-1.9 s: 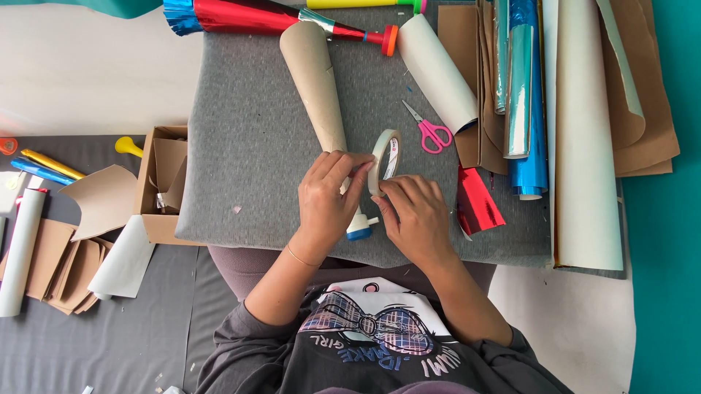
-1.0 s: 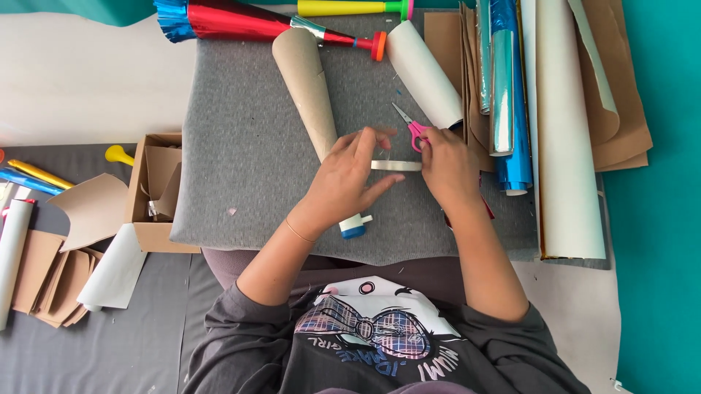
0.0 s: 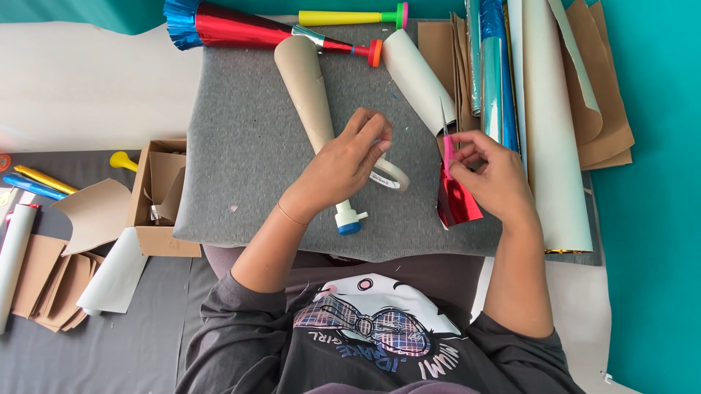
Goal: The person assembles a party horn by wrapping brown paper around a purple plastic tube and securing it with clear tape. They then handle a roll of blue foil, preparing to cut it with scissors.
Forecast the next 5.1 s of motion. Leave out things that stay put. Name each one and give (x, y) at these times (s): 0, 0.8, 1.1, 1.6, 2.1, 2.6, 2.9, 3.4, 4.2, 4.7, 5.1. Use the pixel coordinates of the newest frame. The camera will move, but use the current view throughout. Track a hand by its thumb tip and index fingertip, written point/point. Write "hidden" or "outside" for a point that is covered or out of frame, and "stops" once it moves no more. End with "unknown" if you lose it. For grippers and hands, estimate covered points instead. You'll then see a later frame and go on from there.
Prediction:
clear tape roll: (388, 176) (381, 174) (383, 176) (385, 179) (385, 176) (387, 178) (389, 173) (403, 183) stops
pink-handled scissors: (447, 144) (460, 179) (450, 194) (429, 179) (452, 196) (450, 184) (456, 187) stops
brown paper cone horn: (318, 126) (318, 126) (318, 126) (318, 126) (318, 126) (318, 126) (318, 126) (318, 126) (318, 126) (318, 126) (311, 112)
left hand: (389, 143)/(386, 144) (384, 184)/(396, 151) (389, 185)/(399, 150) (393, 188)/(403, 152) (392, 187)/(413, 134) (398, 187)/(409, 122) (399, 184)/(398, 119) (364, 177)/(359, 122) (296, 135)/(258, 119) (338, 158)/(311, 152) (337, 150)/(312, 126)
right hand: (451, 166)/(450, 143) (459, 192)/(452, 167) (449, 201)/(444, 169) (435, 193)/(428, 171) (454, 216)/(468, 187) (446, 195)/(451, 195) (384, 197)/(396, 187) (431, 150)/(432, 141) (326, 87)/(324, 75) (304, 130)/(333, 62) (304, 115)/(342, 53)

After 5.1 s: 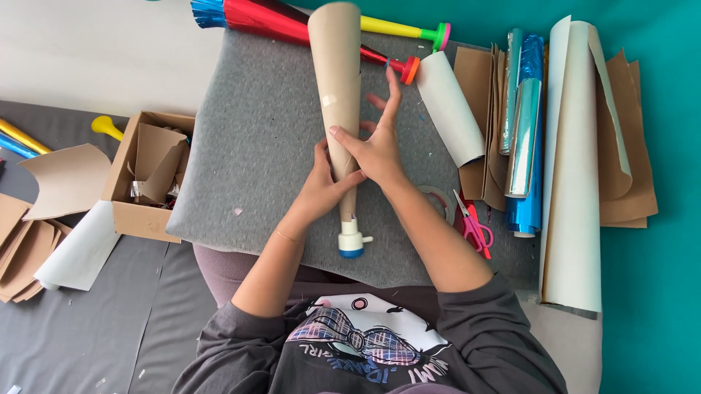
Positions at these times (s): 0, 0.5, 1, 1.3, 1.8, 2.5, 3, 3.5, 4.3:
brown paper cone horn: (342, 126) (334, 117) (344, 126) (347, 125) (358, 131) (358, 133) (359, 131) (369, 126) (365, 118)
left hand: (364, 171)/(337, 139) (348, 152)/(330, 132) (353, 149)/(335, 140) (360, 149)/(332, 132) (368, 154)/(345, 139) (371, 157)/(346, 141) (371, 157)/(344, 141) (382, 160)/(345, 129) (381, 157)/(345, 128)
right hand: (334, 129)/(387, 72) (394, 98)/(392, 81) (373, 113)/(369, 114) (371, 118)/(369, 110) (371, 123)/(369, 117) (371, 128)/(368, 118) (372, 127)/(401, 79) (373, 111)/(425, 83) (397, 103)/(409, 98)

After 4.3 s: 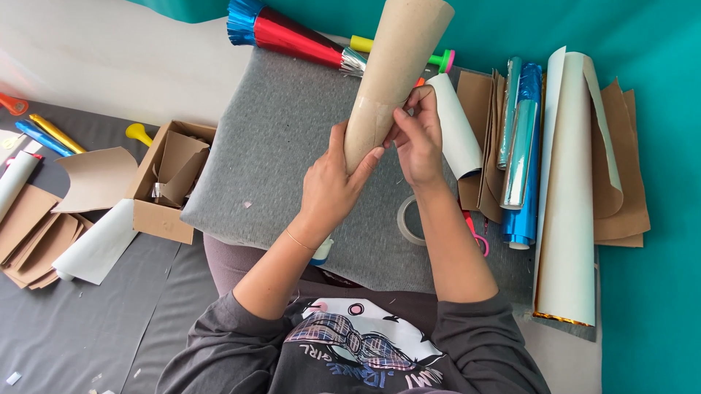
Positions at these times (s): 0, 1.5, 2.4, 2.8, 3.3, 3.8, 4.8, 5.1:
brown paper cone horn: (370, 120) (345, 139) (264, 176) (270, 164) (307, 157) (342, 147) (341, 166) (341, 166)
left hand: (382, 155)/(352, 130) (345, 182)/(345, 167) (321, 236)/(343, 187) (286, 225)/(276, 197) (294, 195)/(273, 161) (321, 164)/(314, 135) (322, 193)/(323, 154) (318, 195)/(315, 157)
right hand: (400, 108)/(411, 105) (384, 226)/(387, 201) (346, 264)/(350, 242) (354, 265)/(361, 238) (378, 278)/(379, 254) (495, 287)/(507, 273) (522, 262)/(533, 234) (550, 240)/(564, 213)

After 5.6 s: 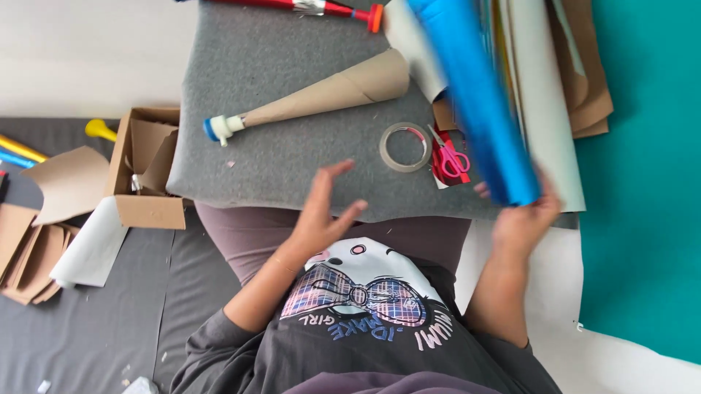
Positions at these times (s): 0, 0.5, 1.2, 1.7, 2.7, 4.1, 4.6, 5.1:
blue foil roll: (475, 93) (255, 162) (239, 154) (252, 156) (267, 146) (323, 152) (323, 150) (323, 145)
left hand: (357, 200)/(346, 161) (304, 186)/(302, 155) (297, 192)/(274, 168) (271, 162)/(259, 132) (312, 171)/(316, 143) (363, 244)/(362, 211) (362, 242)/(360, 211) (346, 226)/(346, 202)
right hand: (520, 173)/(529, 163) (392, 218)/(387, 197) (387, 215)/(381, 221) (373, 236)/(361, 217) (405, 196)/(397, 199) (363, 227)/(366, 217) (370, 224)/(368, 224) (378, 219)/(373, 220)

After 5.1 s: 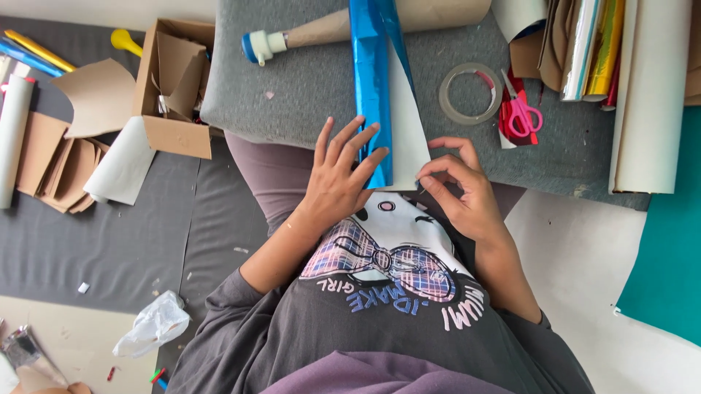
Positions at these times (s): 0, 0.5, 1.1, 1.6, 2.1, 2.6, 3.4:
pink-handled scissors: (519, 108) (519, 108) (519, 108) (521, 106) (452, 145) (420, 136) (415, 139)
blue foil roll: (376, 79) (396, 69) (412, 66) (411, 63) (389, 51) (370, 44) (372, 43)
left hand: (387, 178)/(390, 151) (402, 187)/(404, 158) (418, 148)/(421, 144) (424, 154)/(422, 140) (386, 153)/(384, 145) (365, 150)/(363, 145) (368, 151)/(364, 146)
right hand: (425, 175)/(420, 175) (415, 171)/(410, 163) (517, 123)/(524, 106) (528, 123)/(532, 110) (470, 161)/(460, 129) (441, 149)/(419, 123) (435, 147)/(413, 124)

